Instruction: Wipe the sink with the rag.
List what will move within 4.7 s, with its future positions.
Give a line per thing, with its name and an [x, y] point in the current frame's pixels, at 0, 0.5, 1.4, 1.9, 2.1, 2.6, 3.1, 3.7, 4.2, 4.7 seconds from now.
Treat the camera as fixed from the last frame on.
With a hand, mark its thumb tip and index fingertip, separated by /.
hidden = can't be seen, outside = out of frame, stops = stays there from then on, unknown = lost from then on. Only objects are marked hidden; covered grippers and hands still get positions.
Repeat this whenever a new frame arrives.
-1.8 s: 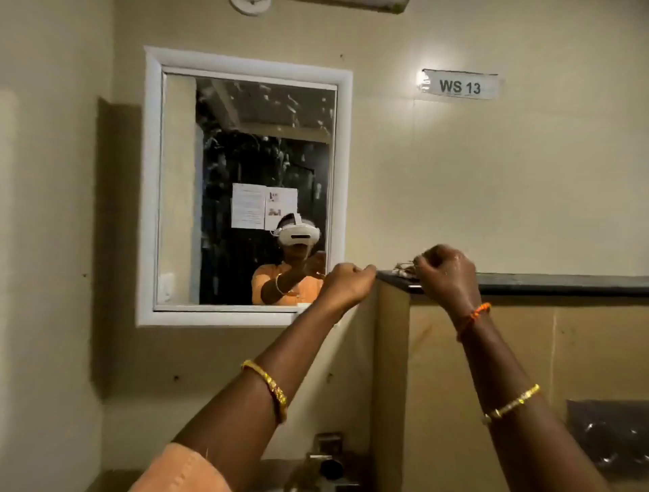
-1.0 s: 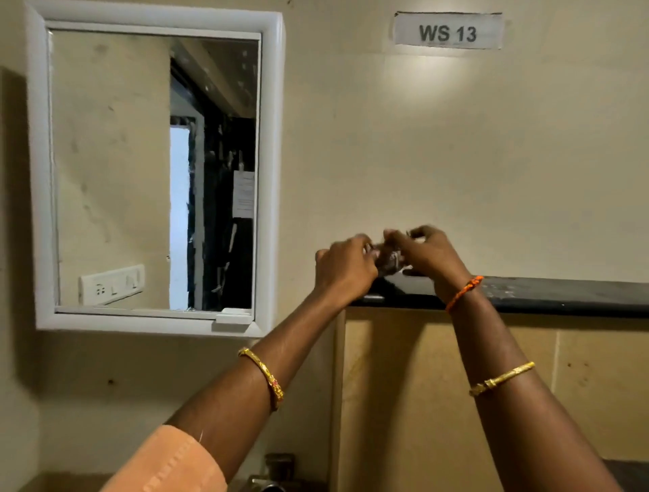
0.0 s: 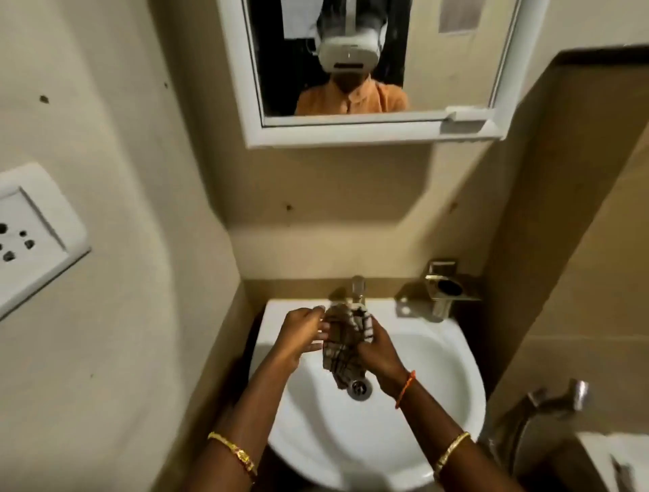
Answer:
white checkered rag: [346, 341] [323, 299] [327, 311] [319, 311] [329, 309] [273, 309] [318, 307] [268, 329] [274, 308] [261, 346]
left hand: [322, 309]/[329, 318] [272, 366]/[255, 365] [269, 367]/[259, 366] [269, 364]/[259, 363] [268, 364]/[259, 363] [267, 360]/[255, 359] [269, 367]/[261, 363] [269, 362]/[259, 359] [257, 395]/[249, 391] [228, 398]/[240, 402]
right hand: [349, 339]/[340, 318] [339, 325]/[314, 297] [331, 322]/[316, 308] [315, 322]/[303, 304] [315, 323]/[317, 295] [257, 318]/[256, 304] [309, 322]/[306, 300] [259, 352]/[249, 332] [264, 323]/[255, 314] [251, 363]/[247, 360]

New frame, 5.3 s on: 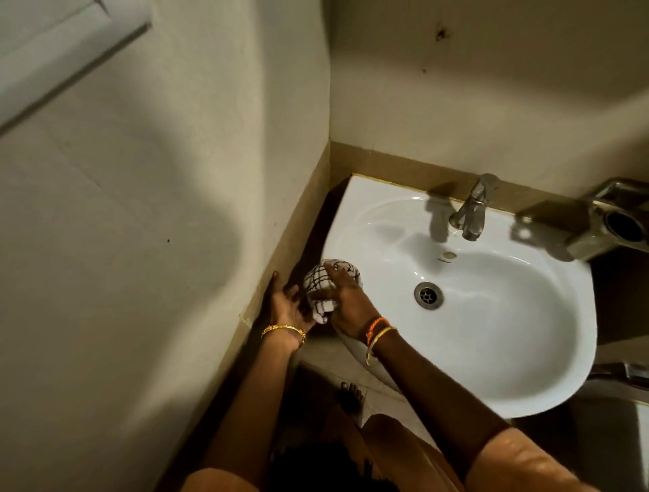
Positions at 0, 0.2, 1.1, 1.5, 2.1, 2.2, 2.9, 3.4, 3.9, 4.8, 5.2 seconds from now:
white checkered rag: [329, 285] [335, 247] [339, 311] [381, 371] [472, 398] [482, 399] [525, 396] [530, 395] [547, 399] [583, 347] [587, 313]
left hand: [281, 271]/[303, 281] [286, 274]/[310, 284] [302, 287]/[322, 289] [338, 310]/[322, 294] [350, 324]/[341, 310] [355, 331]/[341, 311] [440, 389]/[438, 391] [450, 402]/[446, 398] [496, 397]/[477, 396] [504, 411]/[472, 387] [502, 413]/[473, 389]
right hand: [320, 307]/[312, 290] [324, 267]/[314, 252] [325, 330]/[333, 302] [377, 387]/[385, 337] [461, 424]/[456, 386] [480, 423]/[468, 384] [511, 416]/[500, 387] [513, 425]/[501, 388] [504, 403]/[522, 380] [537, 362]/[544, 337] [556, 333]/[559, 305]

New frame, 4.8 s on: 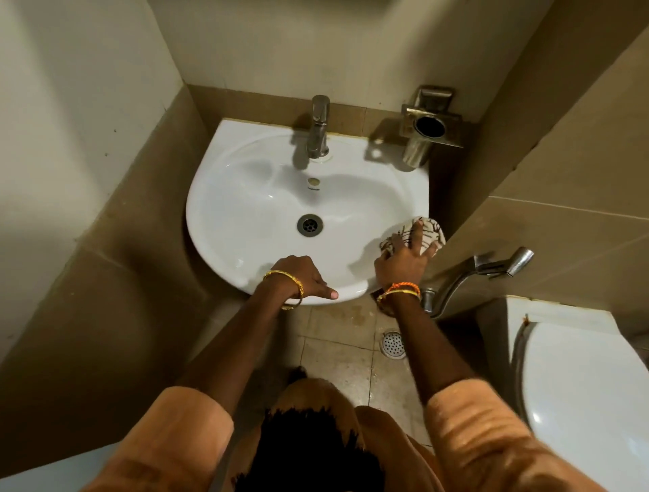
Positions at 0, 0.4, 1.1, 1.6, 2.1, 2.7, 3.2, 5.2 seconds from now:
white checkered rag: [417, 237] [421, 209] [420, 200] [416, 180] [379, 151] [351, 140] [353, 158] [247, 176]
left hand: [339, 293]/[324, 284] [339, 295]/[326, 286] [372, 287]/[368, 274] [356, 293]/[353, 281] [361, 295]/[358, 280] [364, 295]/[358, 281] [361, 292]/[358, 279] [200, 200]/[199, 182]
right hand: [384, 257]/[391, 237] [399, 231]/[402, 208] [404, 232]/[424, 201] [409, 208]/[410, 183] [381, 187]/[375, 162] [338, 174]/[329, 142] [338, 186]/[339, 157] [238, 183]/[250, 167]

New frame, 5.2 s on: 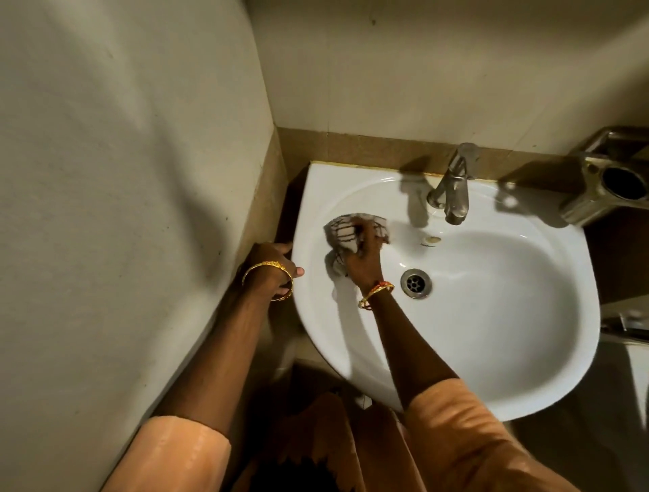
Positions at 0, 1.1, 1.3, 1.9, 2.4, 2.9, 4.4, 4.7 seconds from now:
white checkered rag: [354, 236] [332, 263] [335, 313] [416, 244] [397, 290] [369, 298] [410, 370] [371, 352]
left hand: [304, 274]/[295, 245] [304, 271]/[296, 244] [303, 271]/[293, 243] [303, 268]/[294, 243] [301, 268]/[290, 243] [303, 267]/[293, 243] [301, 276]/[291, 268] [307, 302]/[289, 292]
right hand: [345, 248]/[354, 224] [313, 255]/[331, 244] [321, 312]/[324, 289] [414, 253]/[421, 234] [373, 292]/[372, 276] [359, 295]/[351, 282] [403, 359]/[408, 375] [355, 344]/[356, 353]

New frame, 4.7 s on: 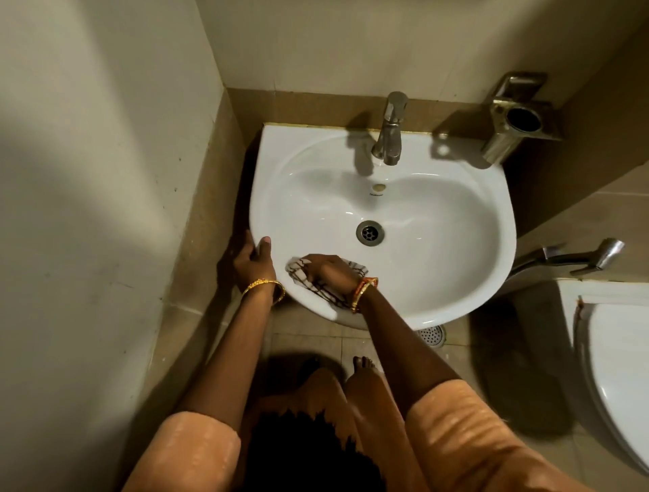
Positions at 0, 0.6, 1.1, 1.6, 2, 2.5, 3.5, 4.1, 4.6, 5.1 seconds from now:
white checkered rag: [324, 280] [430, 281] [401, 250] [367, 287] [424, 286] [436, 282] [467, 195] [378, 219] [424, 228] [382, 227]
left hand: [266, 244]/[250, 240] [289, 267]/[257, 262] [286, 266]/[255, 260] [287, 267]/[256, 263] [295, 280]/[270, 285] [298, 284]/[275, 290] [291, 277]/[264, 269] [275, 256]/[260, 239] [276, 248]/[261, 231] [277, 248]/[264, 227]
right hand: [311, 276]/[311, 281] [384, 291]/[388, 276] [368, 261]/[366, 244] [335, 292]/[340, 275] [385, 290]/[385, 276] [418, 284]/[420, 274] [468, 203]/[473, 183] [360, 242]/[370, 222] [409, 246]/[422, 225] [385, 231]/[381, 213]

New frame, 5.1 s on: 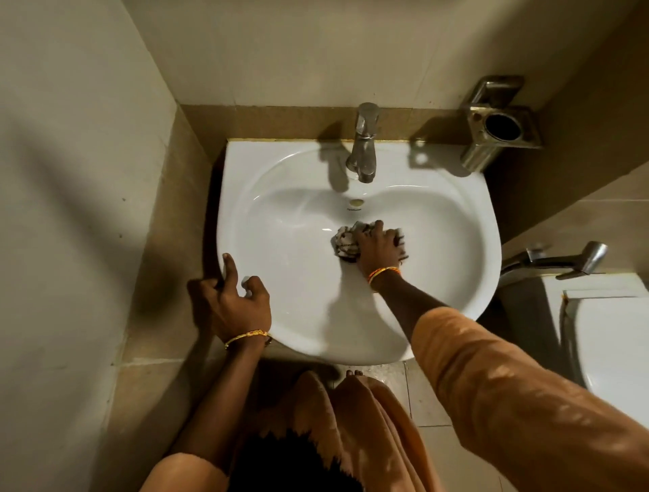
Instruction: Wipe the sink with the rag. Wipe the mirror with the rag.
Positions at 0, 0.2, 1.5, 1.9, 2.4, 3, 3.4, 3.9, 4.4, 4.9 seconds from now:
white checkered rag: [363, 242] [389, 207] [425, 238] [433, 266] [318, 325] [345, 232] [302, 266] outside hidden hidden
left hand: [248, 281]/[233, 258] [251, 283]/[236, 258] [249, 282]/[231, 256] [247, 283]/[231, 257] [251, 285]/[233, 262] [335, 255]/[334, 257] [288, 183]/[318, 221] outside unknown
right hand: [366, 247]/[361, 227] [381, 228]/[399, 201] [437, 237]/[437, 222] [469, 266]/[486, 249] [346, 318]/[338, 308] [359, 218]/[356, 196] [329, 313]/[290, 244] [382, 2]/outside unknown

